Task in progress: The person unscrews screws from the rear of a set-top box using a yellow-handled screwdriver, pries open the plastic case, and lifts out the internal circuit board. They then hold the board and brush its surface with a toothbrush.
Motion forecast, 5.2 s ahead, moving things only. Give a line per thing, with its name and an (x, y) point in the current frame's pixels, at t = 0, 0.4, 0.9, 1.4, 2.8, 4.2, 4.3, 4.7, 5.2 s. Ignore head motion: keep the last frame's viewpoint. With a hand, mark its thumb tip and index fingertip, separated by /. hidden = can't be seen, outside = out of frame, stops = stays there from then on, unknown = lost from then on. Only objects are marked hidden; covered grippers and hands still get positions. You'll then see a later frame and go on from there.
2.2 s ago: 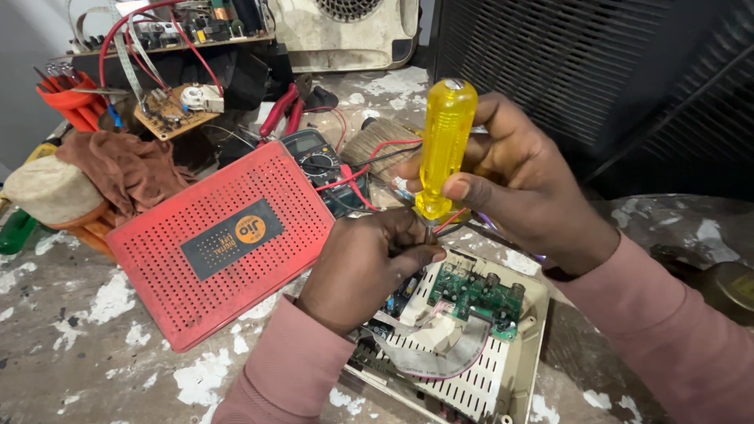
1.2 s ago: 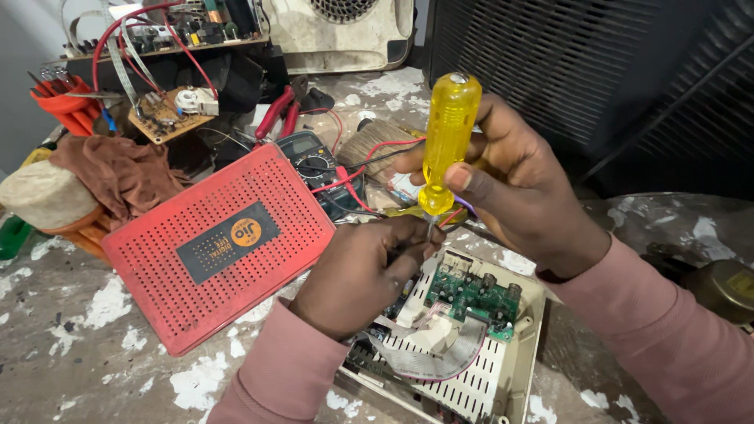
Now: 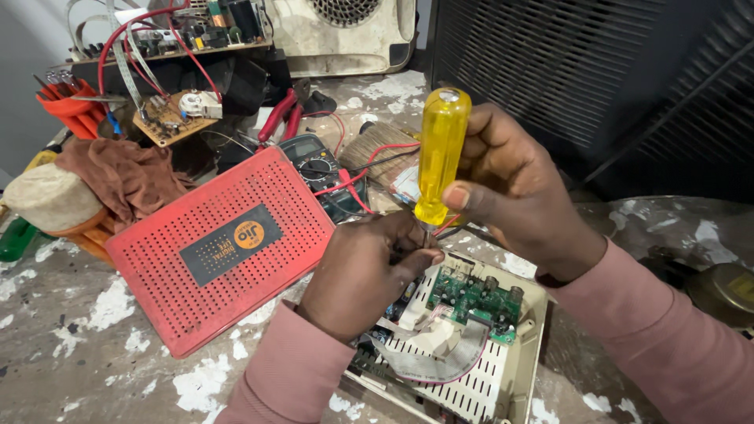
yellow-handled screwdriver: (438, 173) (440, 161) (454, 158) (452, 157) (450, 178) (459, 219) stops
left hand: (436, 256)/(421, 248) (421, 250)/(432, 243) (430, 258)/(430, 245) (410, 280)/(424, 251) (415, 238)/(400, 208) (417, 281)/(417, 261) (420, 290)/(423, 267) (440, 320)/(430, 300) (421, 343)/(408, 330)
right hand: (452, 194)/(441, 133) (466, 162)/(443, 126) (445, 187)/(428, 136) (470, 176)/(425, 119) (433, 230)/(419, 210) (480, 239)/(464, 220) (481, 240)/(461, 217) (482, 243)/(453, 210) (474, 241)/(457, 212)

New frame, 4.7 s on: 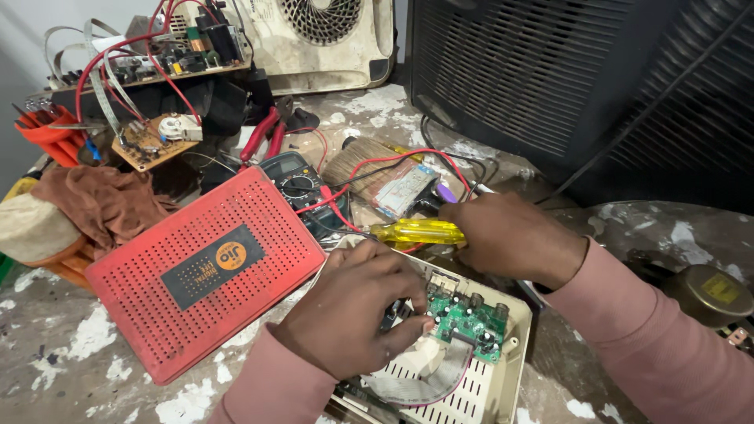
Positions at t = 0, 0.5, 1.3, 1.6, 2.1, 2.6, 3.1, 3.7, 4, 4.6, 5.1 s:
yellow-handled screwdriver: (441, 233) (442, 230) (430, 209) (500, 140) (435, 183) (423, 193) (426, 227) (425, 238) (425, 240) (426, 237) (431, 230)
left hand: (426, 334)/(416, 313) (408, 357)/(394, 345) (409, 334)/(408, 321) (403, 344)/(405, 333) (399, 329)/(396, 317) (399, 326)/(392, 318) (395, 343)/(398, 311) (398, 343)/(395, 315) (398, 344)/(399, 311) (396, 347)/(397, 315) (362, 291)/(373, 266)
right hand: (467, 252)/(437, 220) (459, 251)/(441, 223) (418, 242)/(427, 227) (500, 152)/(463, 160) (426, 212)/(403, 198) (413, 228)/(397, 205) (417, 281)/(398, 256) (417, 291)/(397, 261) (416, 297)/(399, 264) (416, 293)/(397, 261) (418, 288)/(399, 257)

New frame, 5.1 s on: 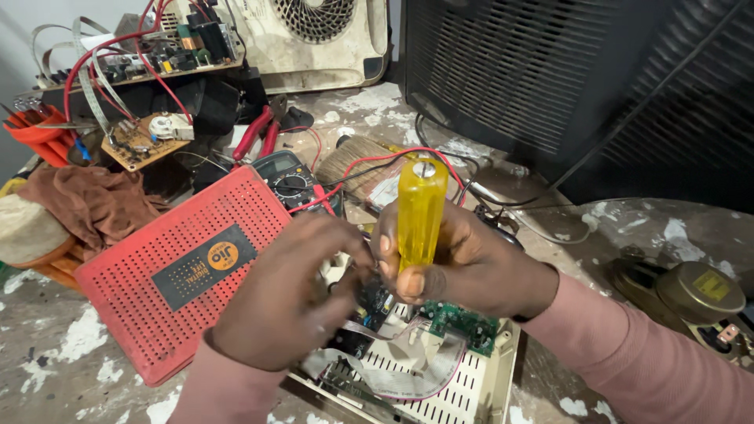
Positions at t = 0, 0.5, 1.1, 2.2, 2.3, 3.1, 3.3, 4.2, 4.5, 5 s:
yellow-handled screwdriver: (419, 228) (434, 236) (451, 233) (428, 226) (427, 229) (425, 245) (417, 240) (420, 236) (435, 240) (418, 237)
left hand: (353, 290)/(363, 265) (403, 305)/(414, 287) (412, 303)/(422, 267) (414, 308)/(413, 287) (414, 309)/(413, 286) (417, 318)/(417, 278) (408, 317)/(423, 285) (409, 313)/(425, 288) (421, 317)/(414, 290) (411, 320)/(424, 286)
right hand: (406, 286)/(389, 255) (421, 299)/(392, 218) (441, 287)/(415, 240) (412, 279)/(397, 218) (419, 278)/(401, 221) (437, 265)/(385, 208) (438, 255)/(377, 209) (437, 252)/(408, 194) (435, 290)/(403, 225) (436, 258)/(405, 190)

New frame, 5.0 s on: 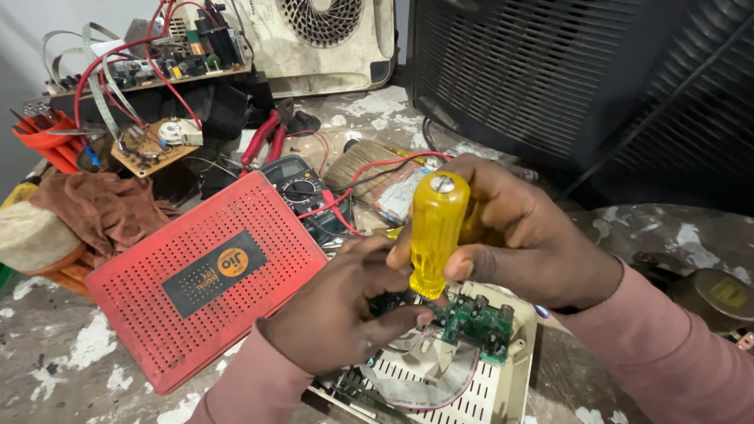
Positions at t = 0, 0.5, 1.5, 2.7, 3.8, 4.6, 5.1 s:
yellow-handled screwdriver: (435, 244) (444, 251) (445, 236) (429, 234) (519, 157) (557, 119) (593, 95)
left hand: (425, 326)/(438, 292) (432, 321)/(432, 282) (429, 321)/(428, 295) (423, 319)/(429, 294) (411, 340)/(413, 328) (410, 357)/(410, 344) (443, 266)/(435, 257)
right hand: (454, 265)/(420, 195) (439, 297)/(405, 244) (443, 281)/(424, 207) (445, 254)/(403, 208) (547, 150)/(491, 128) (591, 132)/(523, 79) (627, 99)/(569, 58)

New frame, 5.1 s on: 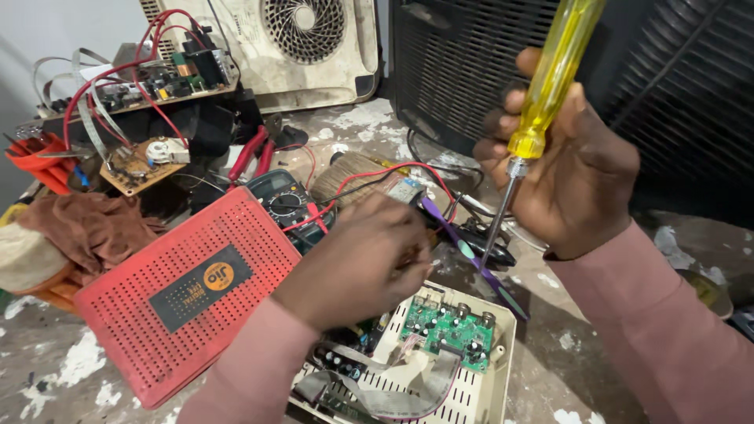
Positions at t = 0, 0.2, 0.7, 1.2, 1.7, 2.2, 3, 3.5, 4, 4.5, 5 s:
yellow-handled screwdriver: (541, 108) (494, 129) (433, 202) (414, 216) (415, 232) (414, 234) (412, 253) stops
open cream set-top box with circuit boards: (403, 359) (403, 359) (403, 359) (403, 359) (403, 359) (403, 359) (399, 358) (403, 363) (404, 368) (405, 362) (454, 330)
left hand: (423, 273)/(415, 264) (432, 262)/(432, 243) (423, 364)/(404, 328) (419, 358)/(397, 335) (391, 356)/(393, 334) (405, 346)/(406, 336) (385, 310)/(399, 295) (381, 286)/(407, 272) (377, 293)/(409, 277) (381, 283)/(395, 252) (330, 258)/(338, 220)
right hand: (582, 109)/(530, 71) (512, 120)/(482, 94) (423, 193)/(414, 179) (411, 227)/(417, 205) (415, 253)/(413, 204) (420, 251)/(408, 207) (473, 314)/(439, 279) (466, 319)/(439, 294) (467, 294)/(440, 293) (473, 321)/(435, 288) (534, 256)/(474, 252)

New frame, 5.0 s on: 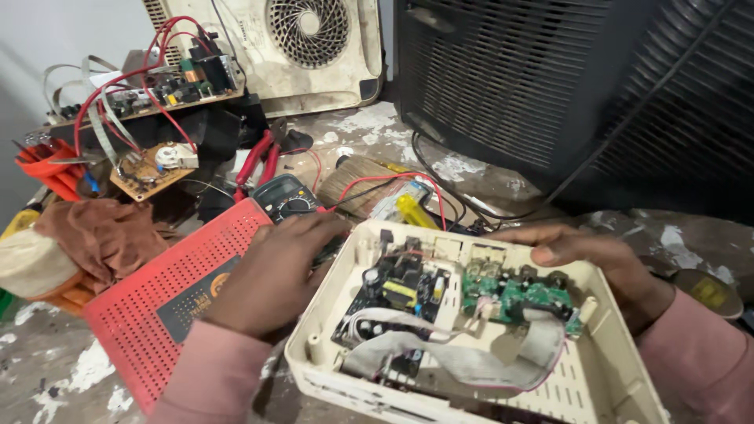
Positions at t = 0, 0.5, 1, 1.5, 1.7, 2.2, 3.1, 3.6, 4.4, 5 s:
open cream set-top box with circuit boards: (465, 330) (560, 209) (472, 253) (432, 292) (427, 275) (420, 275) (403, 284) stops
left hand: (340, 260)/(347, 223) (333, 232)/(333, 208) (320, 227)/(326, 183) (329, 227)/(354, 182) (283, 211)/(332, 180) (282, 203)/(318, 176) (301, 178)/(304, 187) (301, 177)/(306, 190) (306, 178)/(308, 185) (305, 177)/(307, 182)
right hand: (544, 255)/(482, 253) (645, 212)/(568, 185) (582, 223)/(538, 196) (519, 347)/(520, 258) (500, 355)/(514, 270) (546, 325)/(529, 281) (524, 326)/(504, 298) (528, 320)/(509, 291) (522, 310)/(508, 286) (520, 313)/(519, 300)

